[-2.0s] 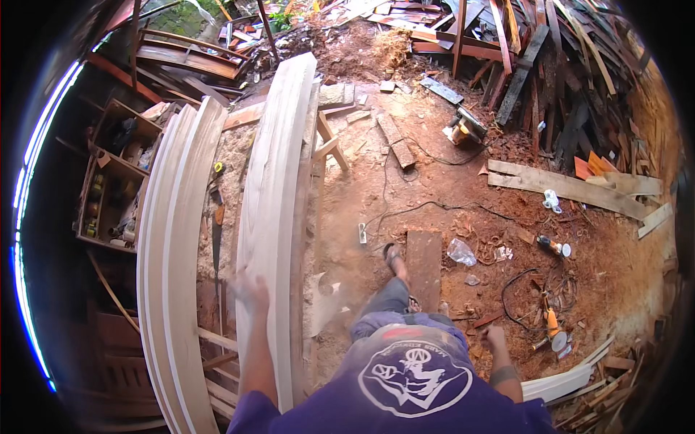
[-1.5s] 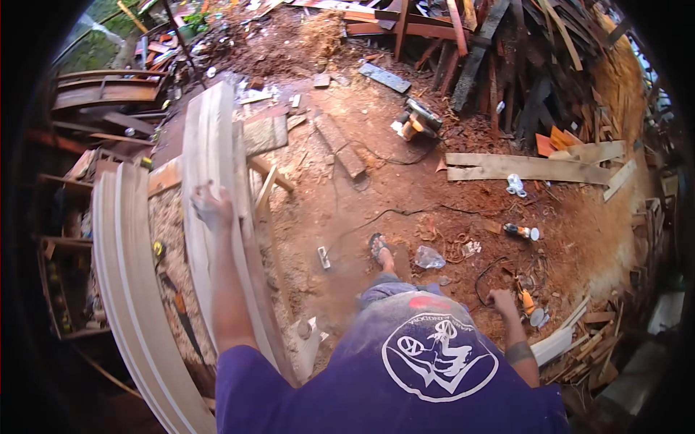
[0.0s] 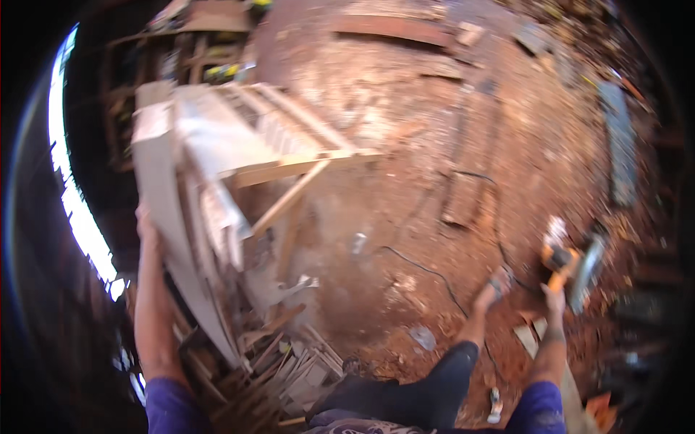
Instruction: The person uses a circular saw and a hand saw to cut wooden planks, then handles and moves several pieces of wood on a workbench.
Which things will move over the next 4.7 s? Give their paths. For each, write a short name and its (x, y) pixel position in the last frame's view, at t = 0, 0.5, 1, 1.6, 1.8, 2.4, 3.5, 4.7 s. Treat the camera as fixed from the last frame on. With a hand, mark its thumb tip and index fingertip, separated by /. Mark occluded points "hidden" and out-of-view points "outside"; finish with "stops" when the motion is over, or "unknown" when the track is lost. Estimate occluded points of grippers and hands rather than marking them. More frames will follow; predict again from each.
orange circular saw: (571, 264) (581, 241) (200, 290) (90, 250) (95, 230) (110, 213) (117, 215) (118, 208)
thick pale wooden plank: (172, 228) (183, 237) (179, 258) (175, 260) (167, 258) (159, 243) (156, 231) (154, 231)
left hand: (144, 202)/(150, 195) (177, 203)/(168, 204) (169, 189)/(167, 195) (172, 193)/(171, 195) (171, 191)/(172, 193) (168, 171)/(162, 164) stops
right hand: (541, 285)/(552, 283) (592, 229)/(589, 233) (186, 347)/(209, 332) (64, 289)/(69, 261) (64, 265)/(74, 234) (68, 248)/(82, 228) (70, 263)/(77, 244) (64, 251)/(80, 220)

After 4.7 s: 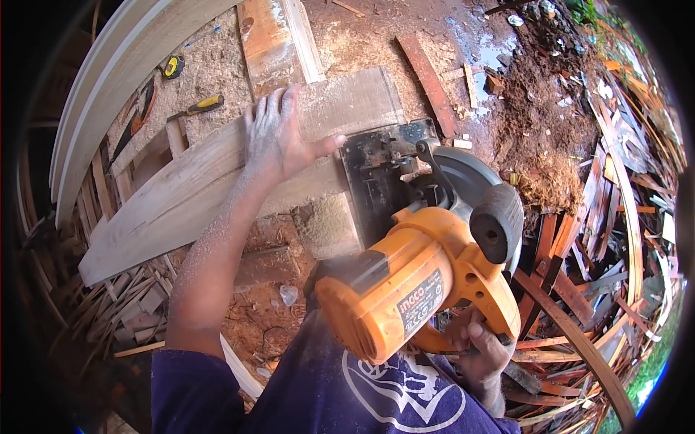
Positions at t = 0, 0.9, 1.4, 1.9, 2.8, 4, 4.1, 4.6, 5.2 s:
orange circular saw: (424, 256) (423, 253) (422, 248) (423, 241) (420, 221) (414, 195) (414, 193) (412, 183) (407, 169)
left hand: (339, 144)/(291, 85) (336, 139)/(289, 85) (337, 137)/(290, 87) (339, 136)/(291, 85) (333, 129)/(293, 86) (332, 131)/(294, 88) stops
right hand: (468, 328)/(467, 298) (469, 325)/(469, 293) (473, 321)/(472, 287) (475, 315)/(473, 280) (474, 299)/(472, 261) (477, 275)/(472, 240) (477, 273)/(472, 236) (478, 265)/(470, 230) (478, 252)/(473, 220)

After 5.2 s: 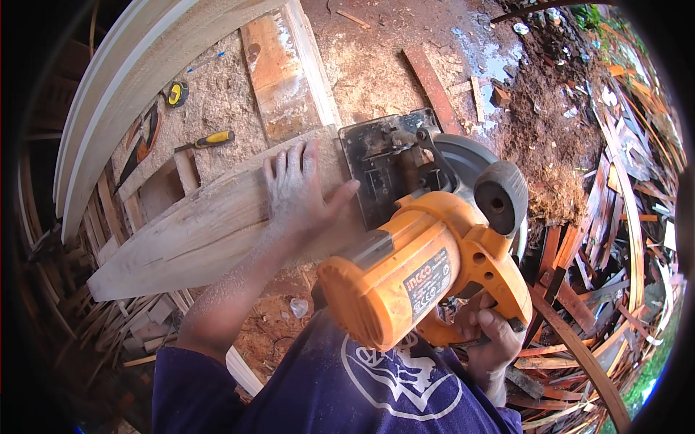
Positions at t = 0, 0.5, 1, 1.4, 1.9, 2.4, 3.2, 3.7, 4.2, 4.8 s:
orange circular saw: (429, 239) (429, 230) (428, 220) (430, 212) (431, 202) (419, 172) (524, 25) (491, 317) (410, 339) (433, 307)
thick pale wooden plank: (243, 217) (241, 215) (240, 213) (239, 212) (236, 211) (236, 211) (267, 216) (258, 216) (263, 231) (259, 209)
left hand: (355, 188)/(310, 138) (353, 185)/(310, 140) (353, 186)/(312, 141) (353, 187)/(314, 143) (348, 186)/(315, 143) (339, 198)/(314, 149) (305, 165)/(301, 146) (333, 150)/(312, 111) (320, 196)/(314, 163) (301, 184)/(293, 141)
right hand: (485, 319)/(484, 286) (486, 306)/(484, 271) (489, 291)/(484, 267) (491, 279)/(485, 256) (493, 258)/(486, 240) (487, 202)/(481, 191) (531, 33)/(522, 28) (494, 332)/(491, 330) (419, 352)/(417, 352) (428, 318)/(431, 318)

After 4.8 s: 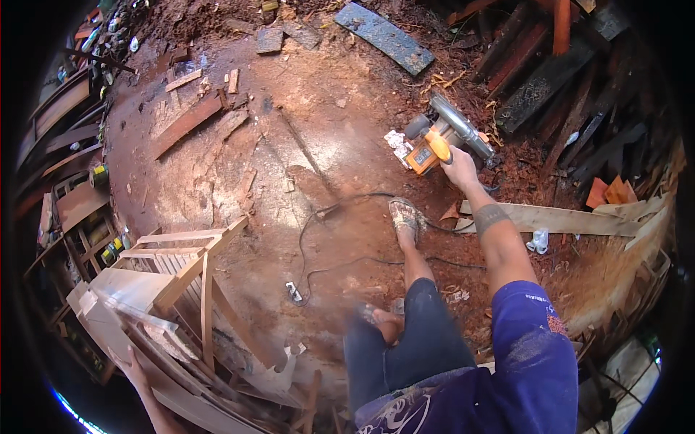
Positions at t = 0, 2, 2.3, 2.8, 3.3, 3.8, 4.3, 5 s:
orange circular saw: (445, 136) hidden hidden hidden hidden (425, 179) stops
thick pale wooden plank: (141, 369) (182, 406) (184, 395) (168, 397) (153, 397) (142, 393) (145, 398) (175, 414)
left hand: (126, 347)/(109, 345) (195, 422)/(183, 419) (210, 413)/(190, 406) (204, 413)/(177, 408) (179, 419)/(163, 408) (176, 411)/(162, 406) (182, 420)/(167, 410) (179, 416)/(171, 407)
right hand: (443, 160)/(447, 152) (82, 274)/(90, 254) (81, 270)/(94, 249) (81, 289)/(91, 270) (83, 299)/(86, 291) (63, 300)/(71, 278) (60, 301)/(69, 290) (56, 258)/(67, 254)

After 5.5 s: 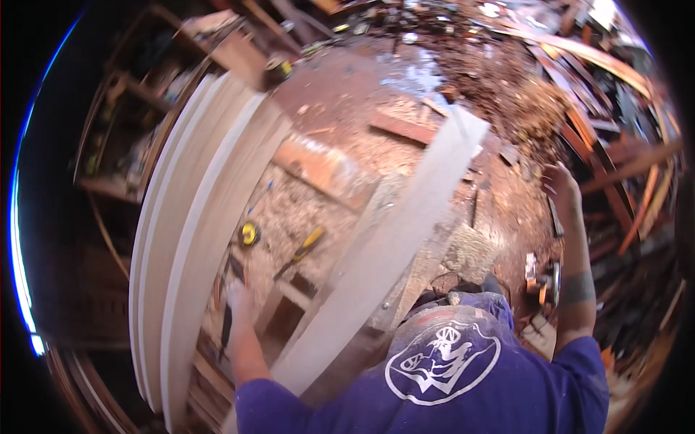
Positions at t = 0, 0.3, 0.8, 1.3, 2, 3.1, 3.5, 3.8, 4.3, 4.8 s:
thick pale wooden plank: (375, 266) (375, 266) (375, 266) (375, 266) (388, 240) (379, 243) (374, 242) (370, 245) (377, 246) (391, 251)
hand saw with orange handle: (229, 309) (226, 311) (501, 270) (590, 251) (546, 241) (540, 247) (550, 243) (529, 269) (549, 243) (549, 251)
left hand: (251, 287)/(238, 282) (231, 291)/(217, 275) (494, 336)/(504, 325) (452, 130)/(442, 116) (444, 119)/(423, 131) (447, 122)/(427, 129) (444, 113)/(423, 123) (445, 120)/(425, 128) (450, 140)/(427, 123) (468, 186)/(444, 138)
right hand: (561, 167)/(547, 168) (566, 226)/(555, 230) (507, 350)/(539, 307) (562, 333)/(577, 305) (526, 304)/(549, 263) (510, 309)/(531, 264) (509, 321)/(530, 279) (508, 343)/(527, 308) (509, 309)/(533, 273) (511, 321)/(533, 282)

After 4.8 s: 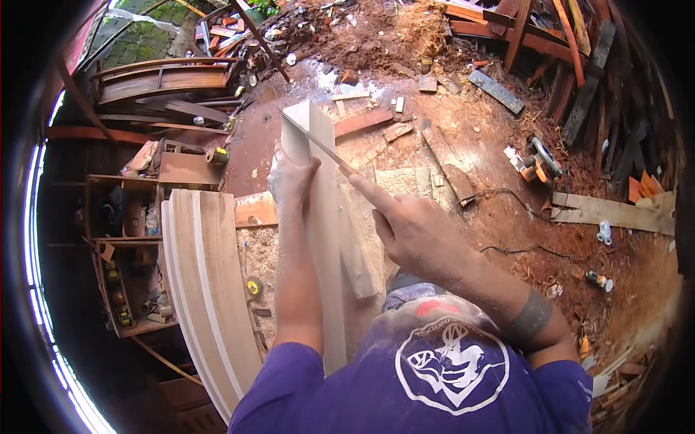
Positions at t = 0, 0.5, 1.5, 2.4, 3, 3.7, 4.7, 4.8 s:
thick pale wooden plank: (324, 233) (325, 224) (314, 224) (299, 214) (304, 214) (305, 218) (310, 215) (312, 213)
hand saw with orange handle: (328, 152) (326, 142) (364, 169) (298, 136) (297, 148) (316, 146) (354, 173) (362, 180)
left hand: (322, 152)/(290, 138) (318, 157)/(286, 146) (315, 162)/(279, 150) (316, 161)/(283, 149) (318, 166)/(286, 153) (317, 161)/(284, 149) stops
right hand: (382, 218)/(361, 177) (377, 202)/(355, 164) (429, 249)/(402, 202) (351, 177)/(328, 149) (353, 181)/(326, 152) (382, 198)/(357, 163) (435, 252)/(406, 211) (453, 266)/(425, 224)

